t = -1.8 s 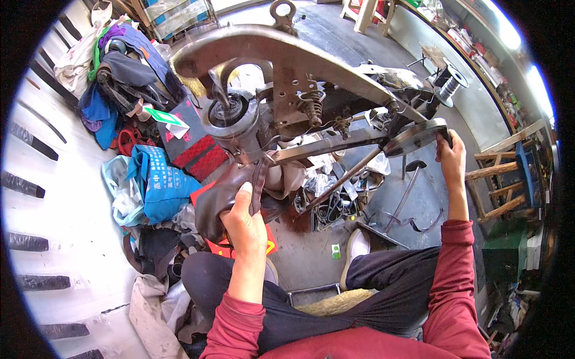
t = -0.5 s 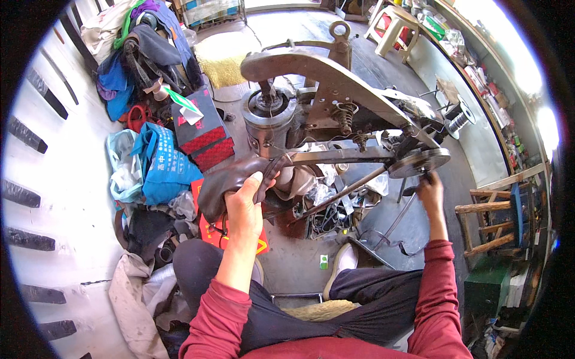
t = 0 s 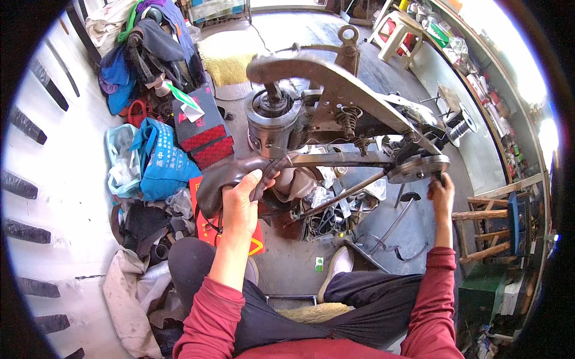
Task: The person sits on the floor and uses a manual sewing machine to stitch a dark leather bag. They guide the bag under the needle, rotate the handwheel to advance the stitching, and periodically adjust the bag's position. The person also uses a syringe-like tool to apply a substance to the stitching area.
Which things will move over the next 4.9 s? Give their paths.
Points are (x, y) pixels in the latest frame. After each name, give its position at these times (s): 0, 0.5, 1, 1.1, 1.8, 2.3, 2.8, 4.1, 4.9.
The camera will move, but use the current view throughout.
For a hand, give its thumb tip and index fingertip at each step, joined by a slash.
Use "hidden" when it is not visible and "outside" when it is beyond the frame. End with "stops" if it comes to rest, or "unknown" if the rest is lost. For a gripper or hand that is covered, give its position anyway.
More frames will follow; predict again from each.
right hand: (434, 176)/(432, 178) (440, 170)/(438, 175) (436, 169)/(433, 173) (438, 171)/(436, 175) (414, 180)/(414, 181) (432, 173)/(431, 176) (438, 170)/(435, 172) (432, 175)/(431, 178) (384, 186)/(384, 185)

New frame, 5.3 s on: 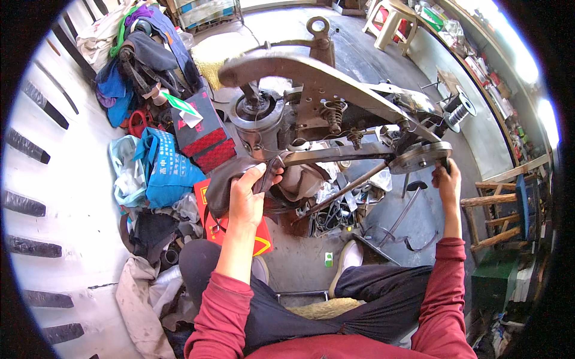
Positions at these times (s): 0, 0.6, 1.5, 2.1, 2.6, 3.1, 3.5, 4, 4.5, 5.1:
dark brown leather bag: (235, 174) (236, 179) (263, 187) (266, 192) (266, 192) (262, 194) (263, 195) (255, 190) (265, 195) (255, 187)
left hand: (259, 166)/(270, 161) (263, 165)/(277, 161) (252, 183)/(255, 192) (260, 175)/(259, 176) (259, 175)/(258, 172) (255, 173)/(253, 174) (260, 171)/(258, 168) (238, 171)/(240, 179) (258, 176)/(260, 169) (259, 223)/(255, 228)
right hand: (439, 161)/(437, 164) (365, 191)/(359, 197) (274, 179)/(267, 177) (269, 178)/(263, 181) (265, 181)/(263, 187) (268, 180)/(261, 181) stops

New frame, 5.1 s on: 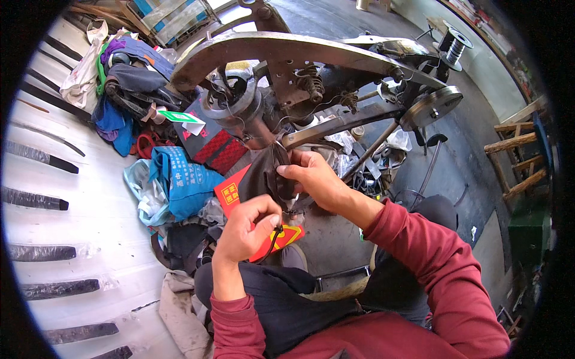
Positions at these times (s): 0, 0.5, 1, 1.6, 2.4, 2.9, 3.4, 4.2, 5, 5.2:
dark brown leather bag: (268, 177) (271, 177) (273, 180) (274, 166) (270, 172) (269, 173) (269, 167) (265, 175) stops
left hand: (277, 213)/(274, 218) (260, 180)/(263, 178) (263, 174)/(264, 173) (268, 176)/(265, 171) (258, 185)/(255, 175) (258, 186)/(254, 177) (263, 181)/(261, 180) (262, 195)/(261, 193) (277, 213)/(273, 219) (268, 192)/(264, 193)
right hand: (279, 167)/(275, 166) (279, 171)/(273, 171) (274, 168)/(272, 172) (278, 173)/(272, 172) (271, 179)/(267, 176) (274, 184)/(268, 178) (275, 182)/(268, 176) (276, 184)/(269, 177) (281, 173)/(273, 169) (283, 169)/(277, 170)

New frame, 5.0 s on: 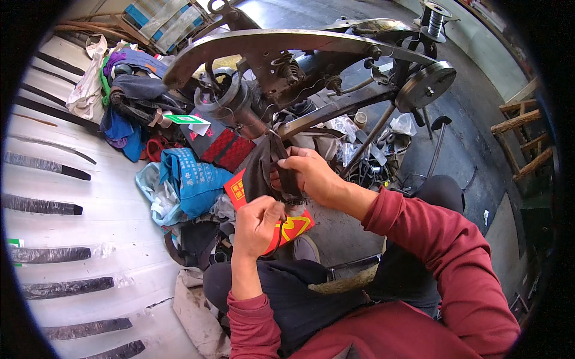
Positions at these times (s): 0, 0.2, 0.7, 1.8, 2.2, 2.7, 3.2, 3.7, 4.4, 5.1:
dark brown leather bag: (266, 169) (268, 166) (271, 166) (278, 165) (275, 167) (272, 170) (271, 168) (269, 167) (271, 169) (274, 167)
left hand: (280, 201)/(277, 208) (270, 182)/(267, 183) (258, 170)/(260, 172) (266, 184)/(269, 184) (264, 187)/(266, 187) (278, 198)/(271, 195) (279, 197)/(273, 195) (278, 198)/(272, 195) (276, 198)/(270, 196) (277, 184)/(272, 179)
right hand: (282, 163)/(275, 160) (285, 159)/(279, 160) (283, 159)/(282, 163) (302, 163)/(302, 153) (285, 184)/(281, 179) (281, 177)/(283, 180) (280, 170)/(282, 179) (281, 171)/(282, 182) (282, 184)/(282, 185) (286, 190)/(279, 187)

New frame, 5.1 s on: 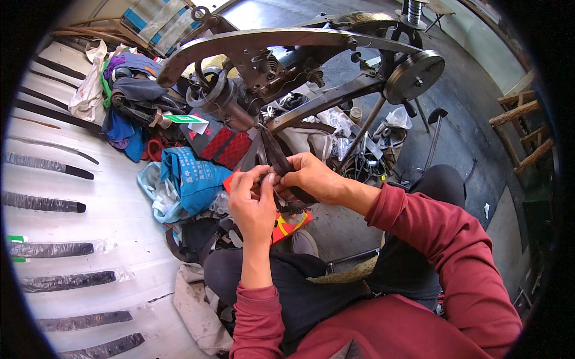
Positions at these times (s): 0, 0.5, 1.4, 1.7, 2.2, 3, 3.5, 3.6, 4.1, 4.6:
dark brown leather bag: (267, 160) (262, 171) (262, 169) (265, 165) (261, 174) stops
left hand: (269, 177)/(265, 172) (270, 217)/(276, 231) (266, 190)/(261, 187) (267, 183)/(264, 184) (275, 221)/(279, 233) (277, 206)/(271, 204) (286, 210)/(275, 205) (288, 210)/(277, 205) (284, 216)/(275, 217) (283, 217)/(274, 216)
right hand: (279, 182)/(272, 180) (273, 184)/(276, 181) (277, 190)/(271, 183) (277, 188)/(272, 183) (273, 182)/(275, 182) (278, 194)/(275, 185) (276, 194)/(276, 186) (276, 194)/(276, 187) (285, 202)/(279, 197) (279, 196)/(277, 197)

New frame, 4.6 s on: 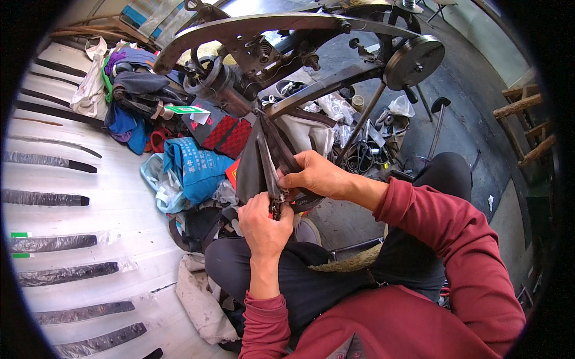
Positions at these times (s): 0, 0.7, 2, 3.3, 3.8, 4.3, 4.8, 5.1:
left hand: (284, 203)/(274, 203) (283, 203)/(274, 202) (275, 197)/(272, 200) (272, 189)/(268, 187) (275, 197)/(274, 198) (256, 199)/(315, 203) (258, 187)/(277, 174) (255, 193)/(271, 177)
right hand: (279, 182)/(277, 183) (276, 173)/(279, 181) (273, 169)/(278, 178) (273, 170)/(278, 179) (273, 172)/(278, 177) (272, 170)/(279, 176) (278, 170)/(281, 177) (280, 182)/(280, 183)

